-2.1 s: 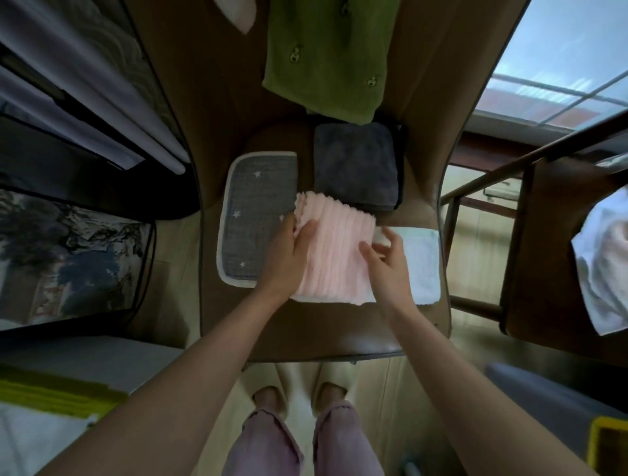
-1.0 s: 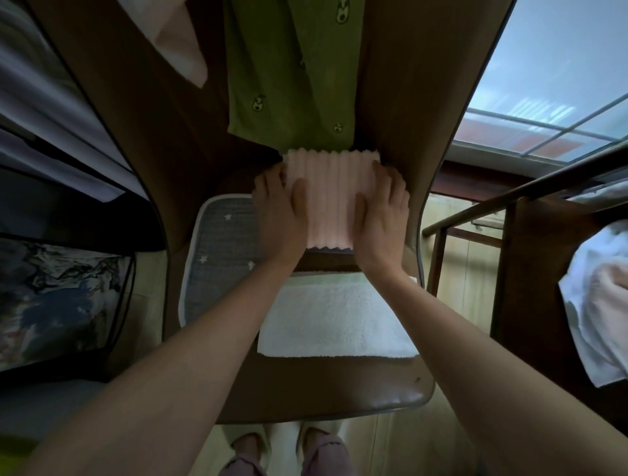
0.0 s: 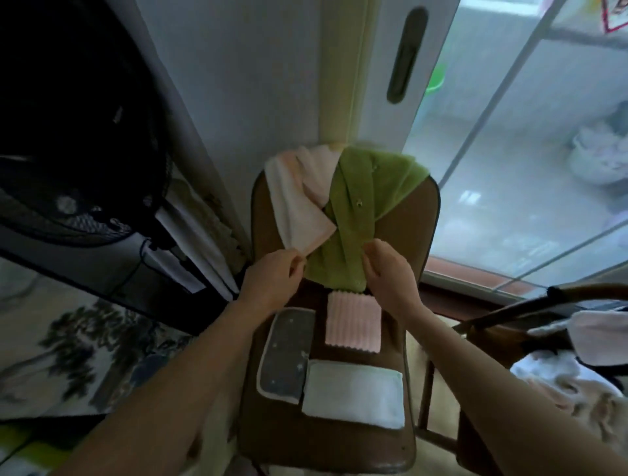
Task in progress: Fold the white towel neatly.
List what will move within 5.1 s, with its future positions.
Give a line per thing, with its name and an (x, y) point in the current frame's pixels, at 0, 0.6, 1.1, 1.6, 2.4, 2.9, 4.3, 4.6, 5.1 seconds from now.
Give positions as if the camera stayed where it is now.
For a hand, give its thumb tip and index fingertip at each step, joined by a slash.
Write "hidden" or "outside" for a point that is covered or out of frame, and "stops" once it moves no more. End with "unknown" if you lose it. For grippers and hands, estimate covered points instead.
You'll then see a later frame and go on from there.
white towel with peach trim: (300, 194) (318, 218) (301, 216) (307, 214) (345, 328) (348, 339) (287, 398) (295, 376) (290, 373)
left hand: (302, 258)/(301, 264) (259, 169)/(257, 181) (237, 161)/(244, 163) (255, 162)/(264, 155) (288, 369)/(298, 348) (200, 320)/(209, 319) (249, 417)/(261, 421) (242, 408)/(254, 407) (240, 390)/(255, 380)
right hand: (363, 252)/(364, 254) (296, 138)/(271, 131) (249, 134)/(251, 132) (281, 96)/(296, 110) (371, 338)/(415, 390) (371, 374)/(415, 416) (233, 470)/(241, 435) (248, 452)/(246, 433) (250, 438)/(251, 419)

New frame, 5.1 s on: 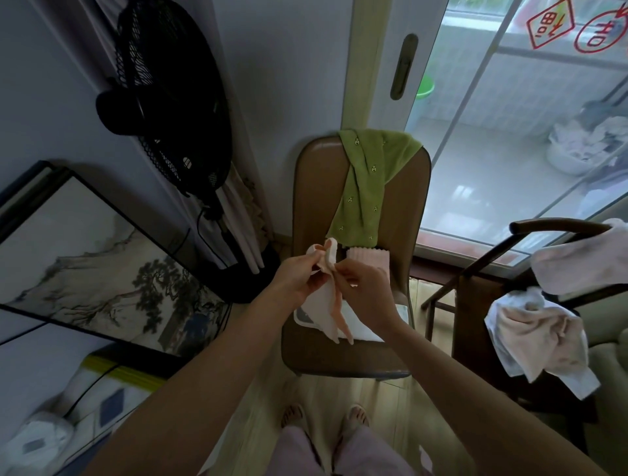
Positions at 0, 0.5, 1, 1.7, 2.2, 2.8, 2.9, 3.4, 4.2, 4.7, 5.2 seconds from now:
white towel with peach trim: (328, 299) (341, 302) (325, 269) (354, 266) (350, 288) (357, 348) (365, 356) (353, 330) (351, 327) (350, 331) (348, 332)
left hand: (322, 256)/(327, 255) (331, 248)/(333, 227) (313, 198)/(320, 195) (293, 219)/(294, 217) (304, 260)/(304, 258) (310, 325)/(308, 324) (310, 325)/(309, 322) (314, 301)/(309, 299) (330, 344)/(330, 347) (321, 352)/(322, 358) (314, 356)/(308, 367)
right hand: (333, 271)/(331, 267) (342, 262)/(338, 264) (349, 252)/(357, 249) (394, 245)/(396, 246) (408, 259)/(396, 255) (403, 319)/(399, 319) (401, 318)/(400, 318) (383, 297)/(384, 295) (338, 336)/(339, 316) stops

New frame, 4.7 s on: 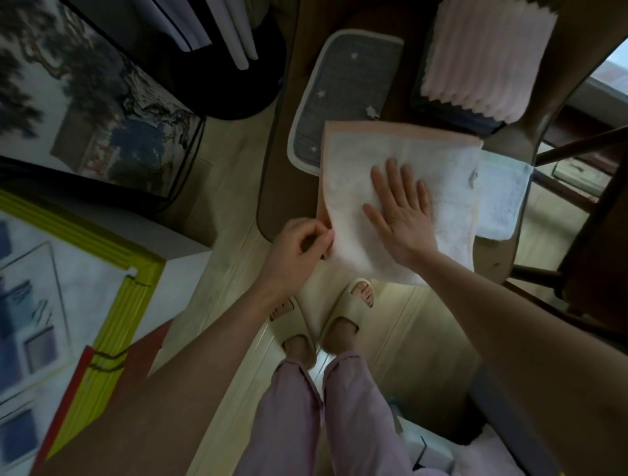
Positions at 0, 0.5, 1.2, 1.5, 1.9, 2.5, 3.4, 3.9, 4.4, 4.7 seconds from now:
white towel with peach trim: (400, 201) (393, 200) (388, 202) (397, 195) (392, 208) (393, 206) (412, 180) (397, 172) stops
left hand: (331, 233)/(331, 245) (315, 233)/(302, 249) (369, 186)/(353, 143) (375, 241)/(380, 201) (341, 286)/(359, 229) (346, 263)/(374, 238) (351, 134)/(345, 147) (336, 127)/(329, 125) (340, 116)/(325, 118) (428, 174)/(436, 135)
right hand: (367, 206)/(379, 166) (363, 210)/(380, 169) (418, 180)/(436, 144) (389, 247)/(401, 211) (405, 288)/(428, 243) (420, 276)/(399, 244) (494, 171)/(492, 176) (478, 146)/(484, 147) (469, 152)/(468, 160) (477, 153)/(470, 160)

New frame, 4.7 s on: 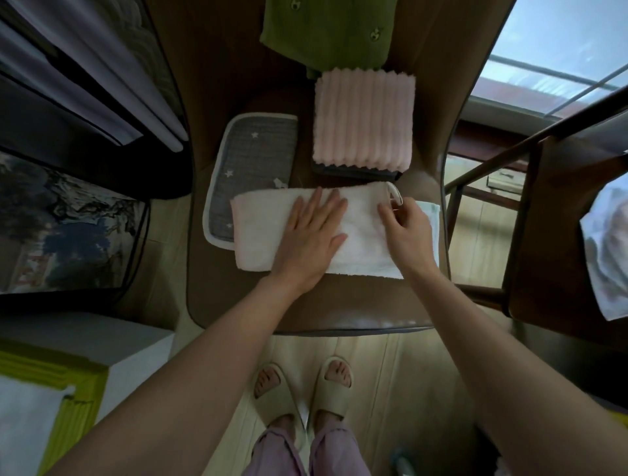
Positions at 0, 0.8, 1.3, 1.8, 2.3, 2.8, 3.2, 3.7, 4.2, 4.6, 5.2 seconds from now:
white towel with peach trim: (316, 230) (320, 233) (314, 237) (300, 240) (300, 240) (314, 240) (314, 238) (361, 233) (372, 229) (367, 248) (378, 244)
left hand: (343, 231)/(342, 194) (348, 244)/(343, 199) (196, 246)/(212, 236) (237, 244)/(242, 255) (266, 243)/(261, 209) (248, 226)/(241, 221) (251, 215)/(249, 216) (330, 205)/(323, 203) (309, 190)/(310, 204) (288, 204)/(286, 213) (304, 205)/(302, 213)
right hand: (382, 203)/(380, 210) (361, 235)/(367, 199) (284, 244)/(285, 203) (266, 247)/(267, 205) (284, 237)/(289, 197) (307, 244)/(315, 205) (302, 247)/(310, 207) (395, 217)/(399, 211) (411, 204)/(405, 214) (427, 234)/(424, 236) (443, 231)/(448, 232)

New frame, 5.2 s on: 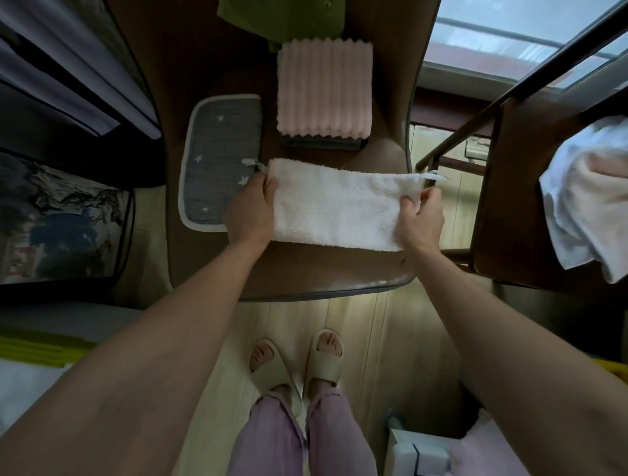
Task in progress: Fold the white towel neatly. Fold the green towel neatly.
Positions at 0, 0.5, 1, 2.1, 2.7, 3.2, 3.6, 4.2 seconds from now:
white towel with peach trim: (341, 207) (342, 207) (340, 195) (359, 200) stops
green embroidered towel: (285, 19) (285, 19) (285, 19) (285, 19) outside outside outside outside
left hand: (272, 176)/(272, 185) (296, 186)/(291, 161) (325, 197)/(310, 162) outside unknown
right hand: (406, 194)/(411, 194) (363, 194)/(376, 162) (351, 190)/(364, 154) outside unknown

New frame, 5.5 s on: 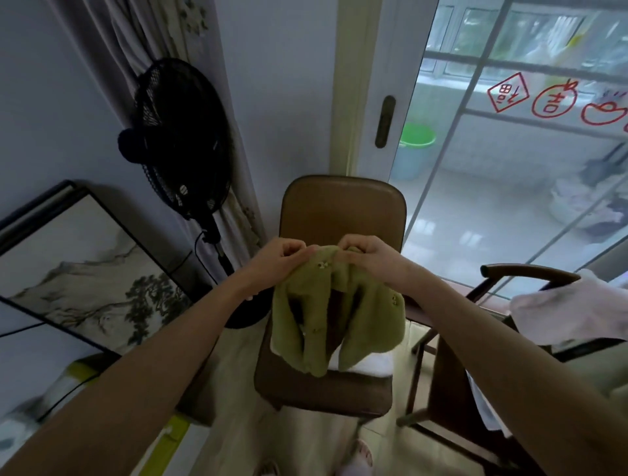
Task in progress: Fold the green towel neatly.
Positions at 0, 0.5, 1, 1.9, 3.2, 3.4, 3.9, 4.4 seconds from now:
green embroidered towel: (334, 306) (286, 317) (301, 344) (309, 370) (265, 385) (270, 381) (303, 379) (273, 378)
left hand: (318, 246)/(305, 269) (268, 271)/(253, 285) (268, 305)/(252, 312) (302, 312)/(303, 328) (288, 320)/(293, 315) (293, 325)/(295, 321) (290, 320)/(296, 317) (290, 308)/(299, 309)
right hand: (334, 254)/(333, 262) (319, 275)/(324, 261) (327, 284)/(320, 290) (293, 329)/(302, 329) (298, 344)/(290, 340) (302, 330)/(298, 329) (302, 335)/(294, 329) (298, 334)/(290, 316)

